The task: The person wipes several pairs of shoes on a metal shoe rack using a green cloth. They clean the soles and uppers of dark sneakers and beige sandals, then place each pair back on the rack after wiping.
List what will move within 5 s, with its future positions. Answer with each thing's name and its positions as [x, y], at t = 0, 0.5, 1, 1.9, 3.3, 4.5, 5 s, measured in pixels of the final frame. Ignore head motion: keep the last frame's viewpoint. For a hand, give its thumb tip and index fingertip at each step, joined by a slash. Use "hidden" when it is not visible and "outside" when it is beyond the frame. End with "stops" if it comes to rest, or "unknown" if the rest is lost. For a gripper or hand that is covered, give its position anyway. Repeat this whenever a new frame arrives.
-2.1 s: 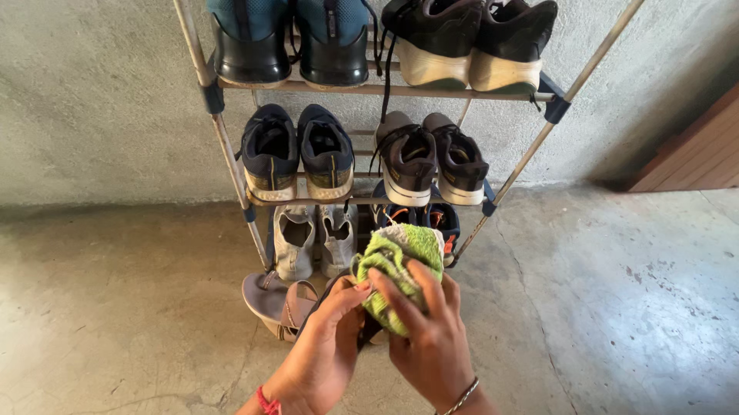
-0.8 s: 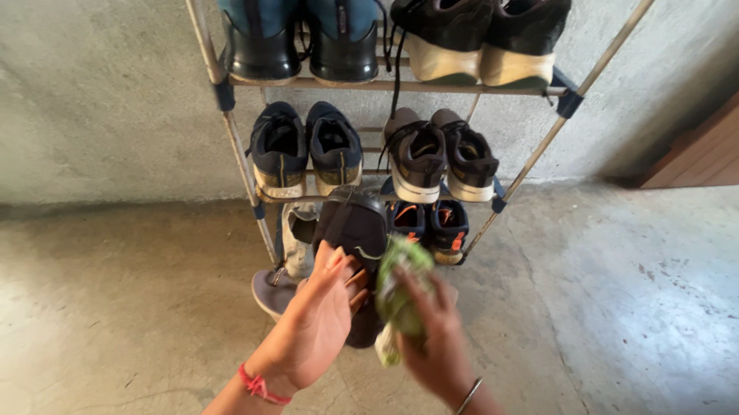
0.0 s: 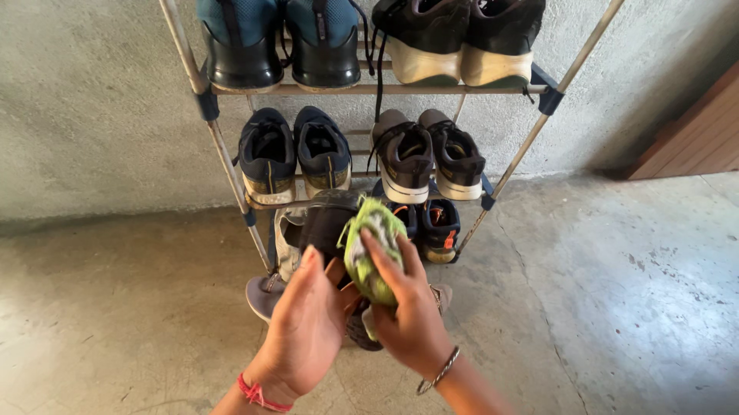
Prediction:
green cloth: [374, 249] [426, 303] [395, 248] [406, 243] [386, 279] [427, 257] [396, 311]
dark woven slip-on shoe: [333, 240] [333, 261] [314, 289] [315, 295] [387, 231] [344, 227] [324, 226]
left hand: [312, 256]/[348, 223] [310, 254]/[304, 244] [336, 272]/[349, 262] [314, 265]/[350, 272] [319, 259]/[363, 235] [315, 280]/[327, 264] [290, 257]/[295, 260]
right hand: [386, 307]/[366, 240] [395, 323]/[430, 273] [401, 296]/[389, 235] [402, 287]/[388, 248] [405, 329]/[363, 320] [412, 285]/[430, 231] [385, 340]/[400, 281]

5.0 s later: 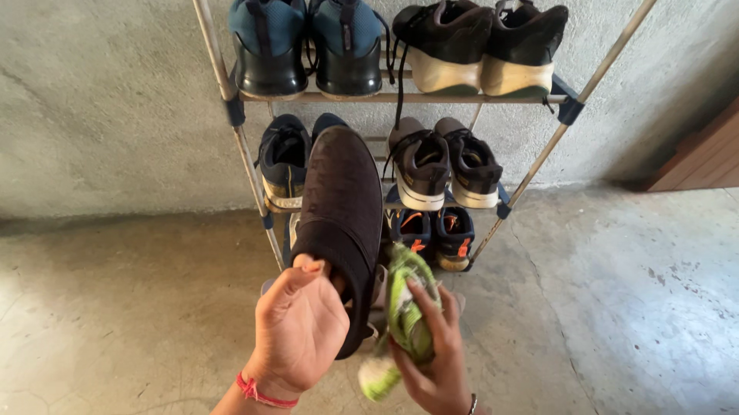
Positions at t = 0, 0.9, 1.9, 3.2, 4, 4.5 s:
green cloth: [408, 314] [368, 246] [394, 271] [406, 308] [408, 281] [414, 322]
dark woven slip-on shoe: [339, 228] [321, 248] [317, 246] [366, 269] [346, 251] [378, 261]
left hand: [307, 258]/[312, 261] [334, 269]/[383, 261] [295, 254]/[363, 240] [358, 281]/[358, 269] [352, 282]/[336, 229] [335, 284]/[345, 238]
right hand: [396, 342]/[411, 284] [388, 298]/[353, 238] [405, 313]/[385, 252] [395, 344]/[393, 297] [393, 317]/[408, 266] [454, 293]/[433, 278]

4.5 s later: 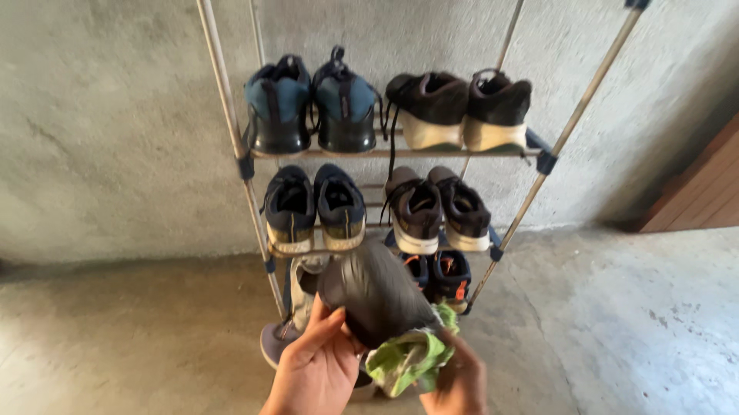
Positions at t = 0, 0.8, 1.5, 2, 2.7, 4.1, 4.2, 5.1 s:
green cloth: [411, 357] [487, 252] [490, 204] [503, 182] [491, 79] [497, 104] [497, 108] [474, 367]
dark woven slip-on shoe: [374, 297] [407, 299] [412, 292] [395, 244] outside outside outside outside
left hand: [335, 319]/[344, 276] [379, 366]/[385, 350] [387, 351]/[376, 370] [370, 314]/[378, 311] outside outside outside [319, 356]/[292, 332]
right hand: [448, 328]/[429, 313] [480, 298]/[487, 257] [508, 241]/[463, 211] [517, 235]/[487, 178] [499, 85]/[488, 13] [499, 86]/[492, 4] [500, 86]/[493, 7] [483, 384]/[474, 356]

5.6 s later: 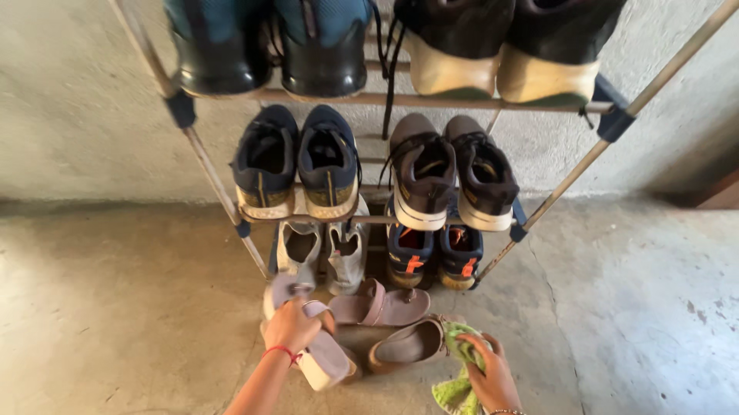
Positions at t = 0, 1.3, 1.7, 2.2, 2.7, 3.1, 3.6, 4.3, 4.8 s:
green cloth: [463, 367] [436, 238] [509, 324] [585, 291] [400, 297] [320, 360] outside [304, 412] [357, 367]
pinkish-beige wedge sandal: [305, 332] [485, 306] [346, 330] [354, 347] [338, 340] [344, 284] [325, 323] [321, 310] [292, 360]
left hand: [314, 321]/[307, 308] [386, 357]/[351, 303] [314, 378]/[240, 296] [328, 397]/[301, 327] [293, 374]/[303, 326] [317, 402]/[280, 311] outside/[289, 325] [293, 393]/[247, 306] [295, 412]/[230, 318]
right hand: [471, 365]/[463, 337] [500, 300]/[506, 270] [506, 333]/[552, 301] [567, 312]/[720, 283] [419, 322]/[455, 238] [354, 391]/[365, 340] outside/[324, 344] outside [361, 402]/[272, 350]

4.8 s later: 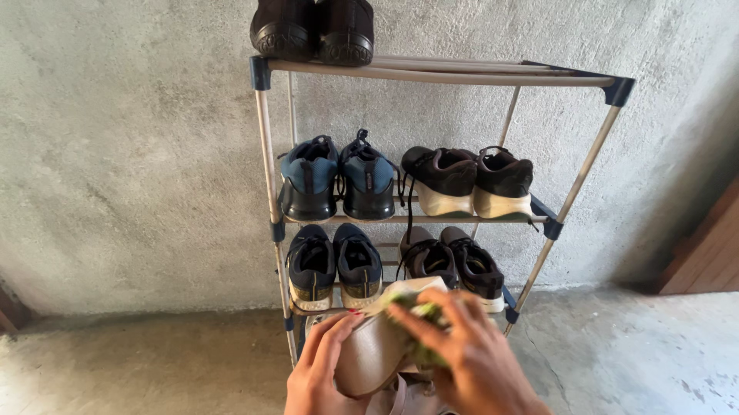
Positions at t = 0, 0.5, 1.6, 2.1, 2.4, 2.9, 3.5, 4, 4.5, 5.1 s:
green cloth: [420, 325] [418, 329] [489, 290] [501, 291] [533, 296] [488, 316] [491, 293] [516, 297] [519, 325] [463, 318]
pinkish-beige wedge sandal: [383, 340] [386, 343] [397, 334] [409, 339] [410, 332] [414, 347] [392, 338] [401, 343] [411, 342] [367, 322]
left hand: [386, 372]/[356, 317] [391, 376]/[362, 318] [378, 374]/[356, 324] [367, 368]/[363, 330] [369, 366]/[344, 308] [379, 360]/[377, 313] [362, 368]/[349, 315] [373, 377]/[363, 317] [390, 388]/[369, 326] [353, 353]/[352, 319]
right hand: [421, 352]/[389, 314] [403, 379]/[390, 314] [498, 328]/[470, 266] [481, 314]/[482, 269] [502, 319]/[508, 271] [493, 346]/[475, 287] [493, 325]/[472, 272] [508, 310]/[500, 260] [510, 330]/[494, 282] [460, 324]/[457, 279]

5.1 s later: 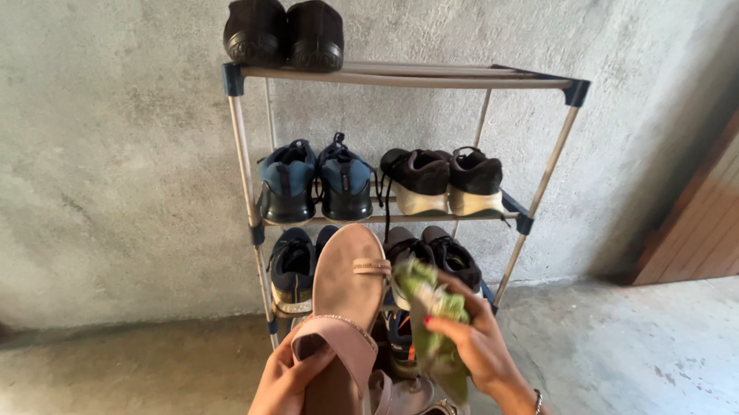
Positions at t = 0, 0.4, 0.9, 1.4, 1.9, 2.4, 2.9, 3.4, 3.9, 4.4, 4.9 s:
green cloth: [434, 314] [377, 365] [380, 378] [396, 384] [386, 393] [367, 389] [383, 390] [386, 411] [396, 402] [386, 393] [408, 336]
pinkish-beige wedge sandal: [343, 323] [316, 323] [311, 322] [327, 327] [325, 332] [316, 333] [317, 318] [318, 334] [340, 316] [353, 311] [353, 328]
left hand: [328, 353]/[328, 321] [303, 331]/[309, 324] [305, 328]/[315, 321] [314, 338]/[327, 336] [307, 337]/[326, 341] [296, 339]/[311, 334] [325, 345]/[319, 322] [324, 339]/[341, 332] [348, 356]/[326, 324] [362, 368]/[332, 318] [367, 385]/[336, 325]
right hand: [431, 320]/[428, 277] [372, 374]/[365, 322] [381, 381]/[367, 333] [389, 377]/[386, 336] [389, 392]/[377, 347] outside/[350, 364] outside/[381, 358] outside/[377, 400] outside/[383, 379] outside/[374, 375] [412, 369]/[403, 324]

